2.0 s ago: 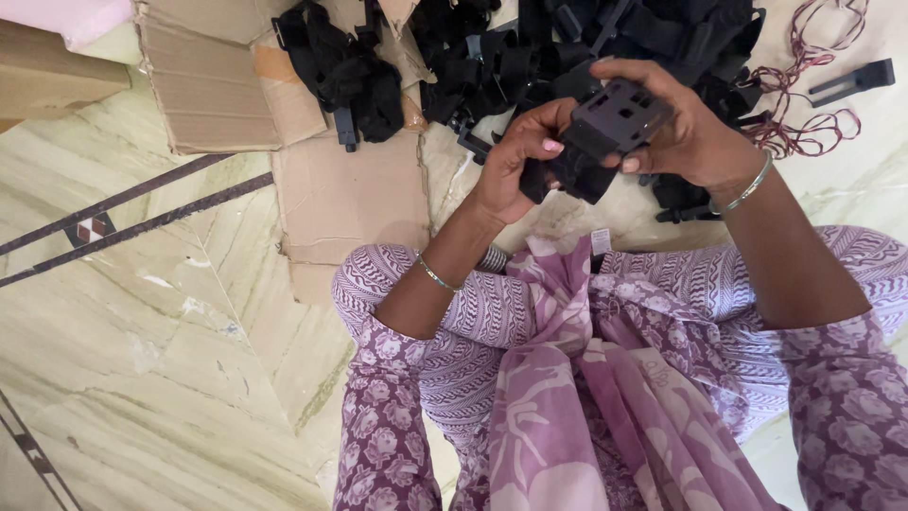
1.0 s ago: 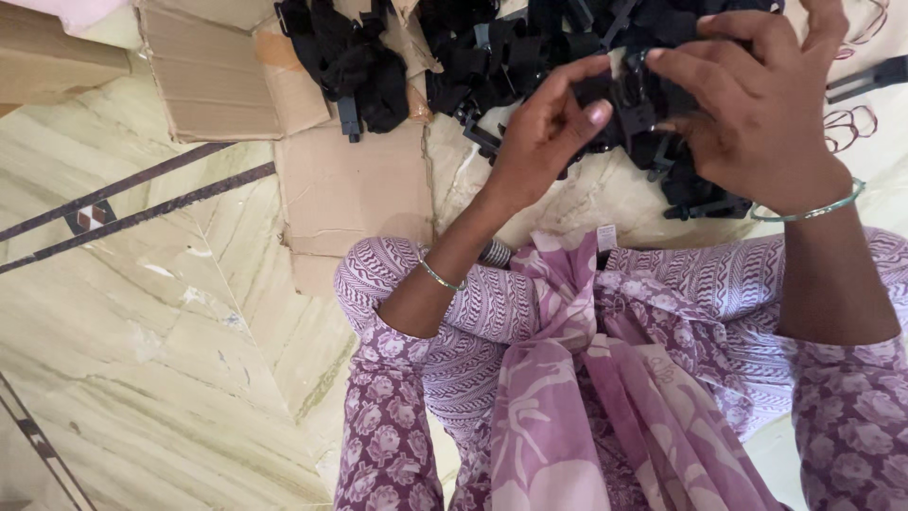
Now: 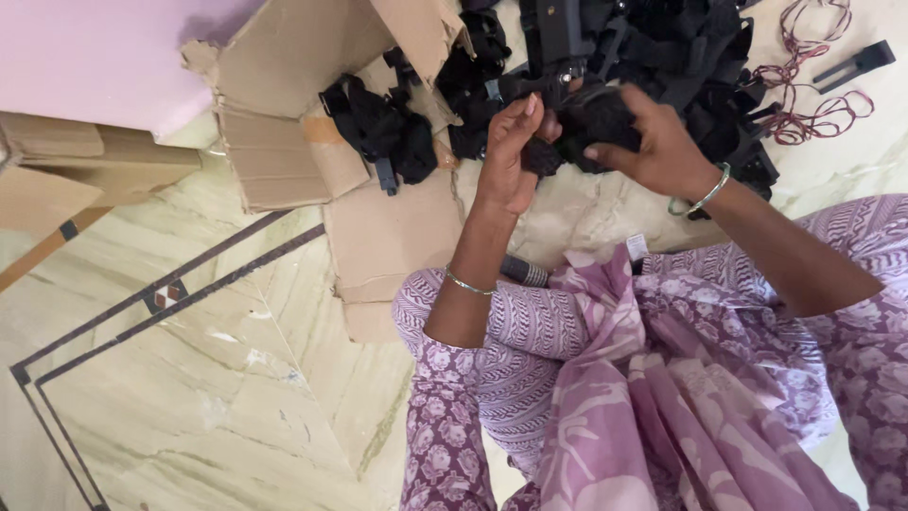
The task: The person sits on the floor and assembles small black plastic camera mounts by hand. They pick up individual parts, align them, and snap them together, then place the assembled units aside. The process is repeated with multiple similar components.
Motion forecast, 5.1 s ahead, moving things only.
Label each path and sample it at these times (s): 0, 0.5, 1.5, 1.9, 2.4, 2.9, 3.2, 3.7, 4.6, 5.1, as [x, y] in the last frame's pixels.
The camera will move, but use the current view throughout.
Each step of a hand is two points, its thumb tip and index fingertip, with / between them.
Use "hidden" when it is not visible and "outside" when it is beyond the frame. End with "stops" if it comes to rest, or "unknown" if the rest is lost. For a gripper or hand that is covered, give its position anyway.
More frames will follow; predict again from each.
black plastic phone clamp mount: [556, 57] [459, 64] [431, 100] [436, 88] [334, 113] [330, 116] [415, 92] [578, 77] hidden hidden
black elastic strap: [603, 125] [607, 81] [576, 166] [602, 162] [604, 142] [629, 168] [641, 161] [607, 150] [658, 124] [659, 133]
square black slotted plate: hidden hidden hidden hidden hidden hidden hidden [589, 216] [615, 149] [609, 152]
left hand: [534, 100]/[539, 122] [466, 120]/[480, 60] [419, 102]/[434, 79] [411, 102]/[417, 87] [313, 135]/[334, 80] [301, 139]/[304, 73] [389, 114]/[441, 74] [544, 97]/[597, 70] [608, 138]/[605, 152] [593, 137]/[597, 145]
right hand: [592, 156]/[597, 94] [680, 112]/[680, 112] [640, 173]/[637, 146] [653, 198]/[657, 136] [776, 153]/[780, 136] [807, 163]/[818, 144] [738, 168]/[747, 146] [582, 200]/[575, 188] [638, 134]/[638, 128] [626, 149]/[636, 145]

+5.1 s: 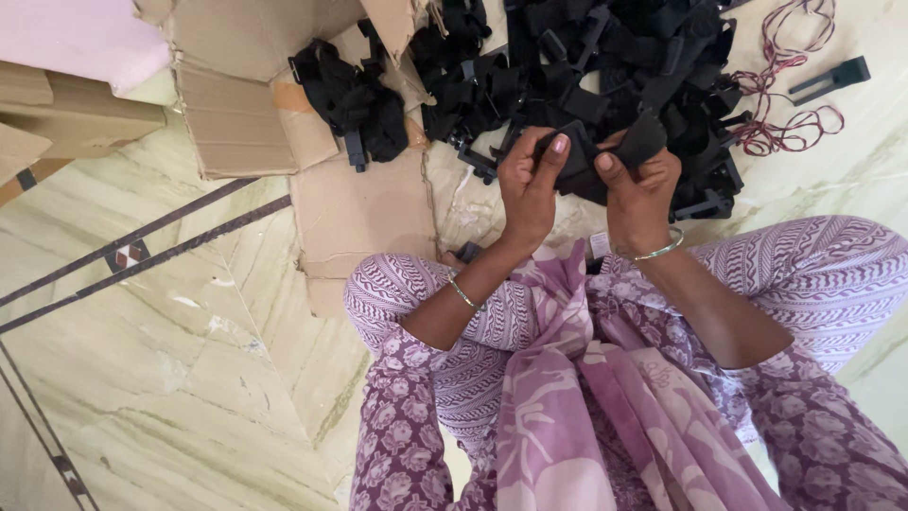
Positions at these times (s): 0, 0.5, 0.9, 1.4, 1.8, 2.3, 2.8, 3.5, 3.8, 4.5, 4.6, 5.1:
black elastic strap: [631, 142] [648, 134] [631, 156] [597, 191] [590, 190] [578, 170] [572, 159] [574, 172] [568, 174] [570, 193] [573, 194] [585, 214]
square black slotted plate: [579, 156] [600, 165] [706, 96] [613, 157] [638, 157] [632, 173] [620, 170] [628, 176] [617, 178] [614, 187] [621, 186] [655, 194]
left hand: [563, 139]/[567, 147] [588, 158]/[586, 159] [616, 192]/[611, 195] [598, 175]/[596, 153] [611, 187]/[590, 173] [597, 171]/[572, 155] [586, 163]/[570, 148] [601, 188]/[581, 176] [596, 184]/[569, 168] [580, 166]/[576, 173] [587, 169]/[583, 171] [614, 204]/[611, 199]
right hand: [597, 155]/[607, 151] [630, 144]/[630, 130] [702, 97]/[699, 103] [611, 152]/[611, 149] [613, 149]/[620, 151] [613, 156]/[617, 163] [613, 154]/[618, 157] [614, 152]/[622, 158] [608, 155]/[615, 162] [605, 170]/[617, 172] [613, 167]/[626, 171] [653, 174]/[660, 179]

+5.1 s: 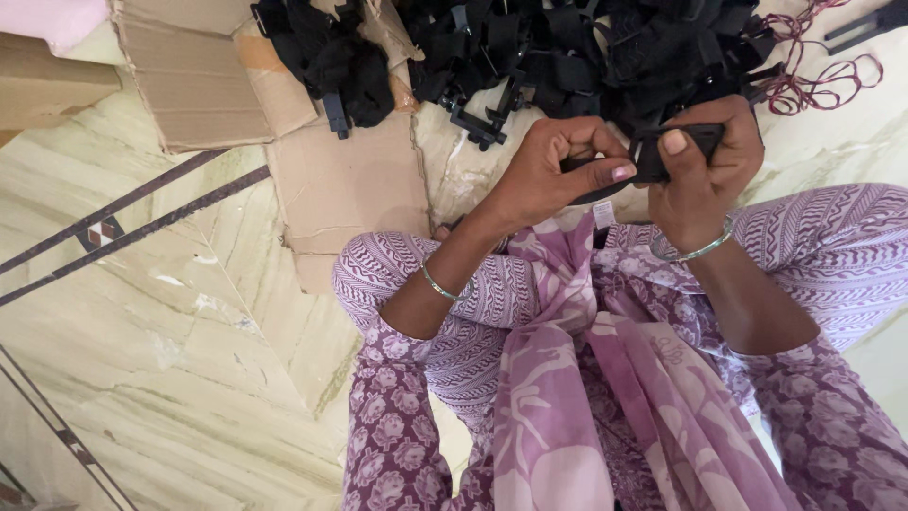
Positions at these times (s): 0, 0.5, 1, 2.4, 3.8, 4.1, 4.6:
black plastic phone clamp mount: [575, 88] [575, 88] [575, 88] [575, 88] [575, 88] [575, 88] [608, 79]
black elastic strap: [593, 182] [497, 121] [531, 131] [489, 113] outside outside outside
square black slotted plate: [672, 150] [678, 165] [726, 63] [613, 159] stops
left hand: [628, 171]/[624, 164] [498, 56]/[498, 70] [527, 82]/[525, 97] [314, 43]/[291, 20] [522, 22]/outside [541, 65]/[541, 42] [688, 109]/[681, 92]
right hand: [675, 133]/[681, 137] [680, 137]/[688, 140] [723, 44]/[743, 35] [601, 184]/[602, 177] outside outside outside

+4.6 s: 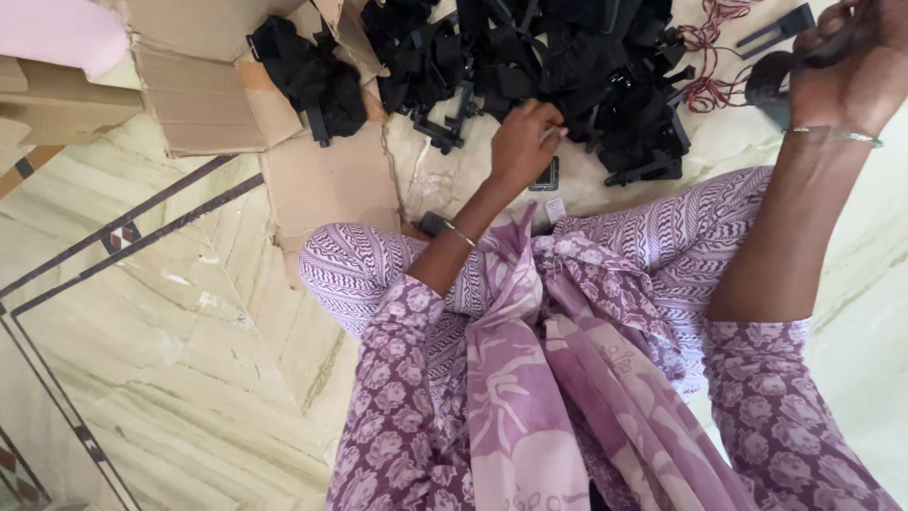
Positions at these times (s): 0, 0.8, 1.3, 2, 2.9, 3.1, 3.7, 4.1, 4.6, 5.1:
black plastic phone clamp mount: [528, 111] [492, 140] [458, 113] [499, 161] [507, 124] [494, 137] [478, 128] [454, 127] [454, 137] [446, 127]
black elastic strap: [780, 74] [750, 38] [593, 147] [532, 191] [530, 169] [516, 165] [520, 180] [522, 163] [539, 170] [530, 183]
left hand: [568, 132]/[562, 119] [493, 165]/[465, 141] [416, 127]/[429, 114] [487, 149]/[480, 148] [476, 143]/[478, 125] [490, 149]/[485, 127] [435, 126]/[445, 136] [425, 130]/[436, 116] [404, 126]/[437, 120] [371, 129]/[439, 110]
right hand: outside/[874, 7] outside [575, 134]/[580, 127] [513, 186]/[513, 180] [513, 160]/[509, 159] [505, 178]/[485, 168] [502, 168]/[507, 169] [499, 169]/[504, 141] [537, 159]/[525, 139] [530, 178]/[511, 152]

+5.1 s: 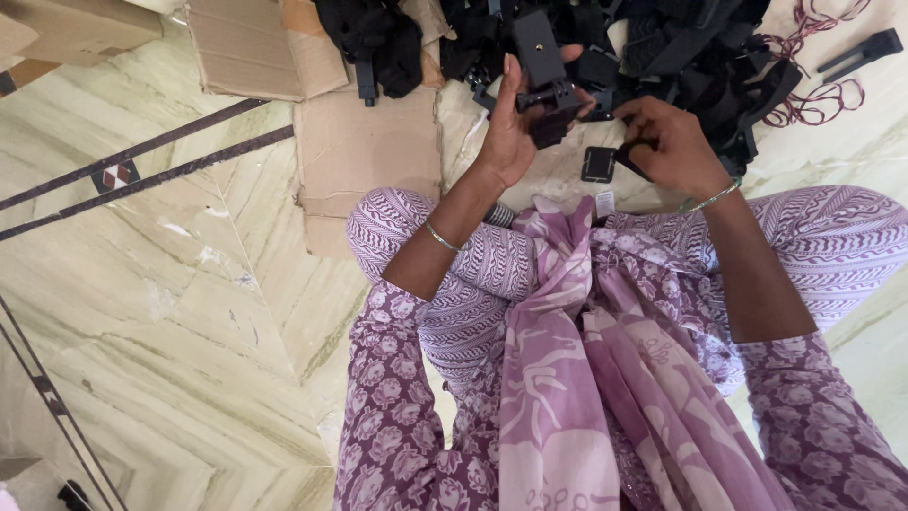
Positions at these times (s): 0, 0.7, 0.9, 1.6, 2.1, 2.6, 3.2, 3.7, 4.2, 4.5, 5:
black plastic phone clamp mount: [545, 82] [548, 83] [549, 84] [605, 122] [612, 120] [618, 106] [613, 117] [581, 135] [600, 127] [575, 159] [564, 142]
black elastic strap: [636, 153] [622, 154] [613, 146] [637, 169] [644, 155] [640, 158] [643, 163] [631, 130] [660, 104] [620, 148] [628, 128]
left hand: [502, 60]/[573, 53] [526, 71]/[561, 57] [524, 69]/[565, 62] [621, 152]/[614, 80] [599, 130]/[592, 104] [570, 125]/[584, 100] [621, 161]/[603, 90] [604, 161]/[613, 112] [555, 151]/[591, 58] [597, 155]/[602, 121] [578, 111]/[591, 109]
right hand: [638, 148]/[621, 117] [598, 150]/[594, 116] [599, 152]/[603, 98] [623, 128]/[611, 111] [632, 125]/[641, 97] [632, 122]/[651, 116] [626, 131]/[644, 130] [614, 146]/[613, 144] [644, 118]/[638, 131] [603, 156]/[608, 159] [632, 145]/[652, 83]

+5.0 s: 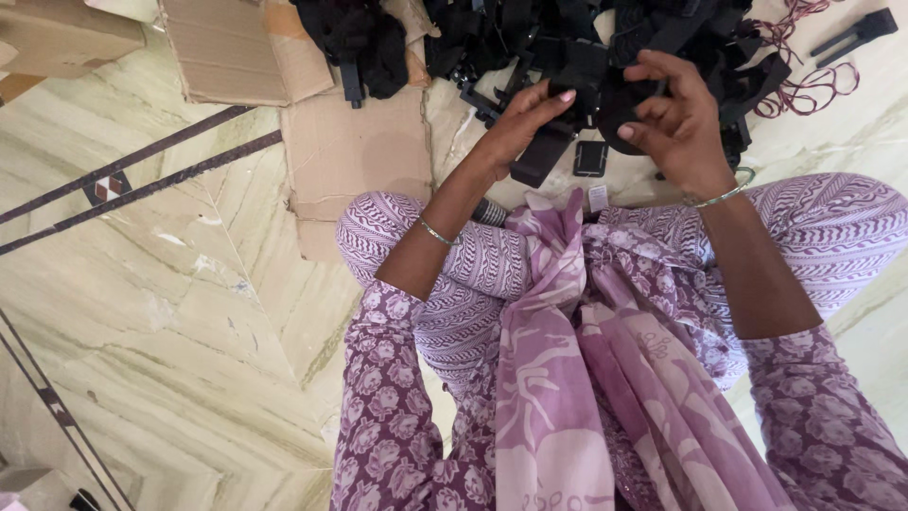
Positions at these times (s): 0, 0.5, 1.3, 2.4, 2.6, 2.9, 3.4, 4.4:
black plastic phone clamp mount: [556, 131] [561, 138] [587, 147] [600, 160] [599, 160] [599, 162] [612, 170] [593, 223]
black elastic strap: [621, 114] [624, 136] [640, 143] [632, 142] [630, 143] [628, 143] [642, 134] [618, 160]
left hand: [570, 98]/[583, 95] [578, 102]/[591, 103] [579, 110]/[590, 108] [586, 127]/[592, 124] [586, 127]/[590, 126] [587, 131]/[588, 124] [594, 146]/[589, 135] [604, 183]/[603, 169]
right hand: [626, 131]/[645, 65] [616, 126]/[616, 101] [622, 124]/[634, 118] [632, 140]/[648, 162] [624, 140]/[645, 164] [621, 144]/[643, 164] [619, 136]/[641, 135] [615, 131]/[612, 137]

